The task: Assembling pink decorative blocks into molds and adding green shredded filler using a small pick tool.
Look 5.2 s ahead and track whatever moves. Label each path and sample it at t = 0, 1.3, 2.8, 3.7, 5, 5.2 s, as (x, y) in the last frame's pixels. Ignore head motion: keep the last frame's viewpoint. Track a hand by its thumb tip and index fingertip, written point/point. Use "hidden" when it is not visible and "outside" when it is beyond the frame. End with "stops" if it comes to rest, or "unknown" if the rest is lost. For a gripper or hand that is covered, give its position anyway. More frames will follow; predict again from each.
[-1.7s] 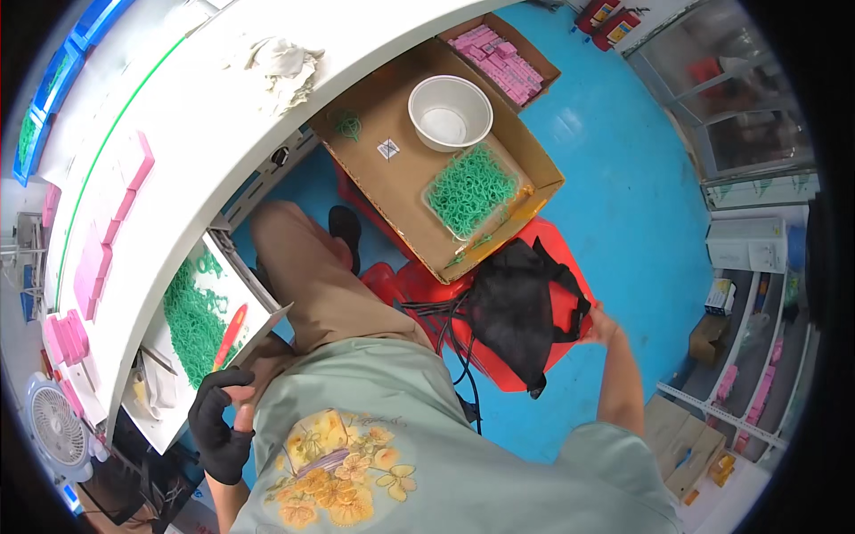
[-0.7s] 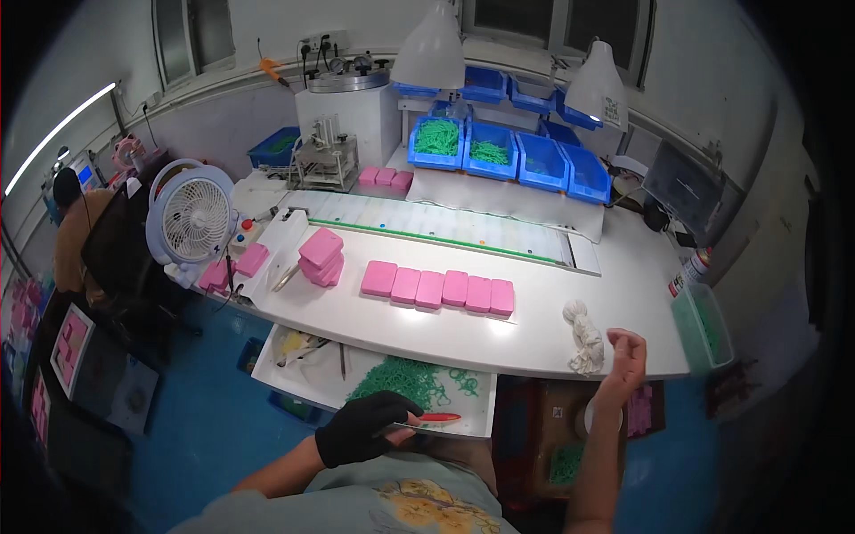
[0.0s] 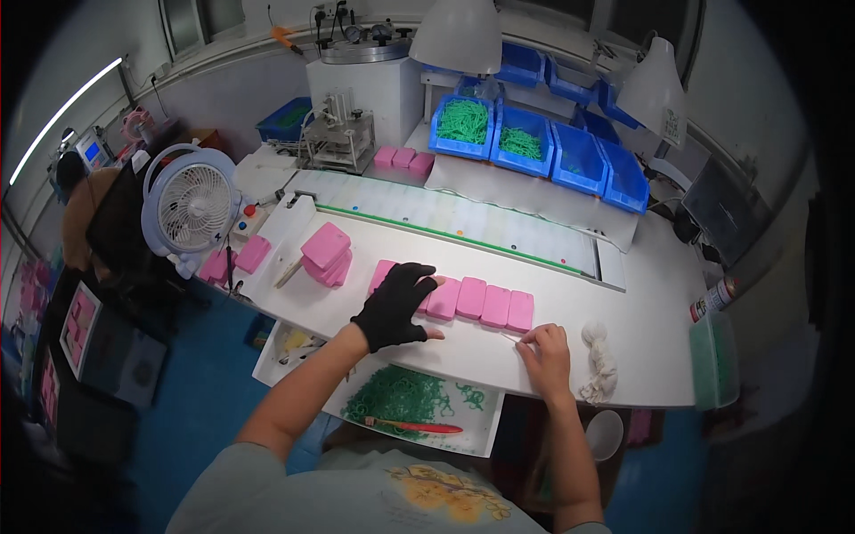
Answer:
pink silicone mold: (520, 311) (466, 361) (470, 385) (446, 392) (430, 373) (432, 375)
green wax piece: hidden hidden (471, 383) (456, 387) (443, 384) (444, 386)
thin wooden pick: (510, 338) (538, 358) stops
left hand: (439, 334)/(442, 282) (471, 389)/(467, 344) (453, 381)/(459, 357) (451, 408)/(443, 373) (416, 368)/(441, 366) (421, 377)/(442, 367)
right hand: (523, 346)/(530, 341) (465, 397)/(484, 351) (488, 382)/(475, 371) (465, 393)/(461, 396) (469, 381)/(469, 379) (457, 391)/(460, 386)

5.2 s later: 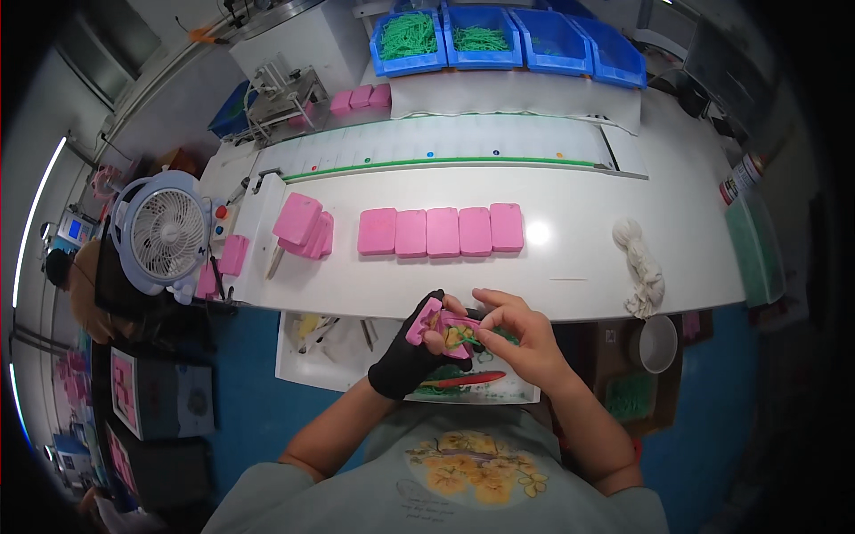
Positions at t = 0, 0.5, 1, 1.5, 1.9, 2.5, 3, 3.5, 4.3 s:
pink silicone mold: (445, 330) (438, 310) (439, 303) (452, 311) (450, 309) (386, 288) (441, 299) (466, 348) (489, 367)
green wax piece: (465, 336) (461, 314) (464, 308) (472, 317) (476, 326) (504, 298) (523, 305) (505, 334) (527, 346)
left hand: (428, 339)/(458, 313) (427, 314)/(452, 297) (419, 293)/(450, 289) (441, 300)/(457, 297) (439, 303)/(458, 301) (382, 290)/(433, 279) (441, 292)/(442, 282) (471, 341)/(469, 333) (495, 359)/(492, 352)
right hand: (480, 339)/(483, 332) (474, 330)/(488, 318) (473, 319)/(482, 314) (481, 325)/(487, 326) (484, 332)/(493, 333) (522, 304)/(517, 309) (535, 313)/(537, 316) (519, 344)/(522, 342) (542, 350)/(536, 353)

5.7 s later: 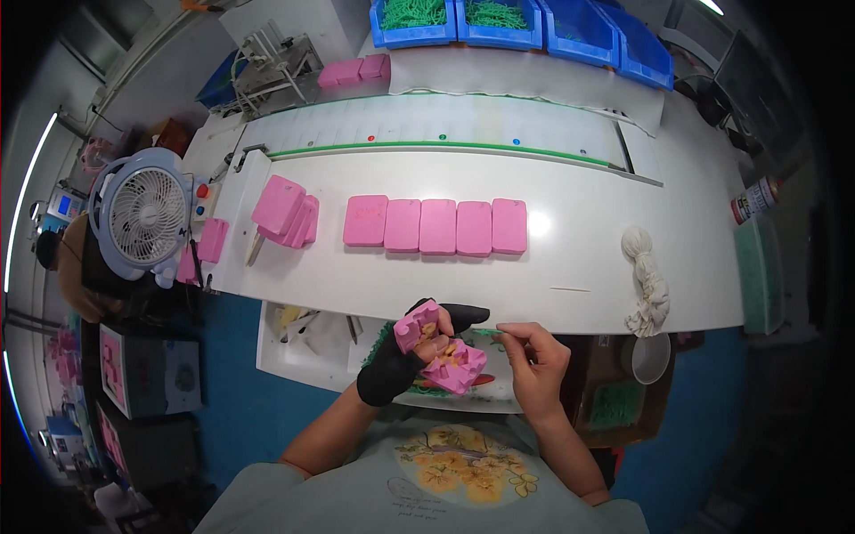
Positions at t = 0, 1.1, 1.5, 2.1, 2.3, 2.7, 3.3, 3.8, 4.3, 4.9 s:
pink silicone mold: (441, 348) (416, 307) (461, 277) (444, 279) (459, 283) (481, 311) (468, 315) (474, 314) (479, 315) (460, 320)
green wax piece: (489, 332) (762, 264) hidden hidden hidden hidden hidden hidden hidden hidden
white knotted cloth pouch: (645, 279) (645, 279) (620, 275) (490, 294) (622, 277) (634, 289) stops
left hand: (443, 343)/(443, 334) (414, 342)/(408, 294) (454, 303)/(437, 261) (459, 308)/(434, 266) (460, 319)/(435, 271) (487, 331)/(489, 297) (466, 295)/(462, 292) (473, 317)/(469, 286) (479, 322)/(471, 288) (462, 324)/(455, 292)
right hand: (503, 334)/(503, 327) (758, 271)/(759, 265) (622, 287)/(631, 255) (512, 328)/(496, 299) (625, 289)/(628, 262) (511, 304)/(507, 309) (489, 310)/(488, 320) (495, 307)/(496, 308) (486, 313)/(493, 301) (488, 313)/(483, 316)

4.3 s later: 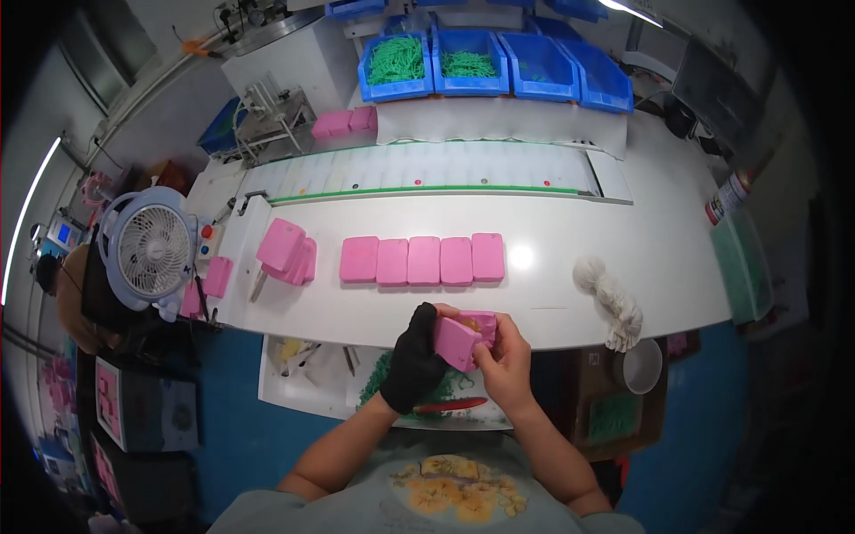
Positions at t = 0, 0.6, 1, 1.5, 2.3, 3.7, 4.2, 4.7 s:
pink silicone mold: (464, 339) (451, 345) (450, 348) (463, 349) (459, 344) (453, 156) (568, 149) (347, 165)
left hand: (464, 345)/(454, 314) (449, 349)/(440, 320) (450, 354)/(436, 322) (466, 358)/(456, 323) (450, 332)/(457, 325) (428, 185)/(441, 156) (539, 189)/(537, 157) (519, 192)/(501, 158)
right hand: (470, 336)/(475, 325) (471, 336)/(467, 340) (470, 336)/(463, 339) (478, 335)/(470, 339) (459, 350)/(467, 333) (577, 333)/(574, 326) (571, 335)/(569, 329) (554, 315)/(559, 302)

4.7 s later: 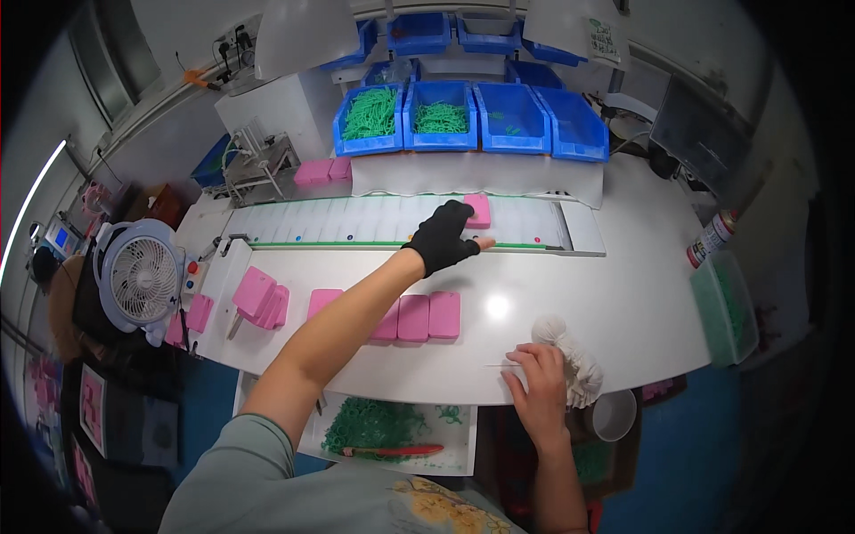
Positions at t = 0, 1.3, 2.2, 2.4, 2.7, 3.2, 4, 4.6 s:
pink silicone mold: (445, 315) (435, 382) (428, 401) (418, 398) (417, 404) (388, 410) (370, 398) (375, 398)
green wax piece: hidden hidden (429, 395) (424, 393) (425, 399) (393, 405) (395, 416) (400, 407)
left hand: (486, 248)/(471, 213) (426, 401)/(425, 378) (428, 419)/(417, 384) (419, 412)/(404, 380) (417, 412)/(410, 390) (388, 427)/(379, 394) (337, 394)/(391, 390) (365, 400)/(394, 384)
right hand: (512, 373)/(516, 360) (440, 395)/(436, 370) (448, 392)/(424, 388) (447, 397)/(437, 399) (437, 405)/(436, 408) (422, 425)/(422, 423) (419, 408)/(409, 404) (422, 396)/(433, 389)

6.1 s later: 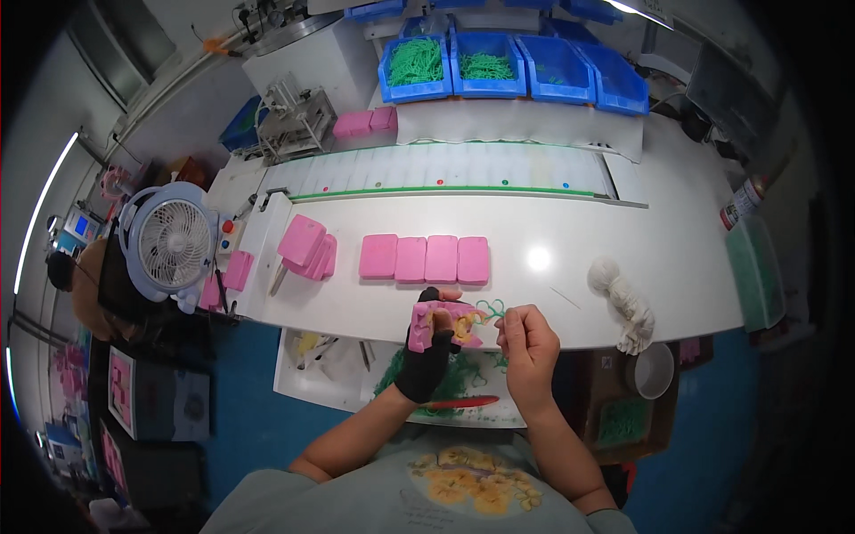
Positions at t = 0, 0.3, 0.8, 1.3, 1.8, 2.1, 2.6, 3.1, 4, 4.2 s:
pink silicone mold: (445, 326) (377, 298) (399, 308) (398, 311) (401, 315) (402, 318) (403, 317) (405, 307) (457, 316) (459, 312)
green wax piece: (489, 311) (489, 318) (476, 331) (478, 333) (483, 339) (478, 342) (481, 339) (764, 256) hidden hidden
left hand: (442, 308)/(455, 298) (422, 295)/(438, 289) (443, 312)/(460, 305) (436, 310)/(458, 306) (436, 312)/(463, 313) (438, 315)/(463, 317) (436, 315)/(464, 313) (404, 304)/(401, 295) (449, 312)/(436, 291) (463, 304)/(436, 285)
right hand: (507, 316)/(502, 326) (510, 320)/(501, 335) (493, 338)/(493, 340) (499, 338)/(491, 344) (500, 342)/(498, 341) (498, 346)/(496, 342) (500, 344)/(499, 341) (765, 273)/(768, 267) (598, 317)/(618, 282) (634, 318)/(643, 284)

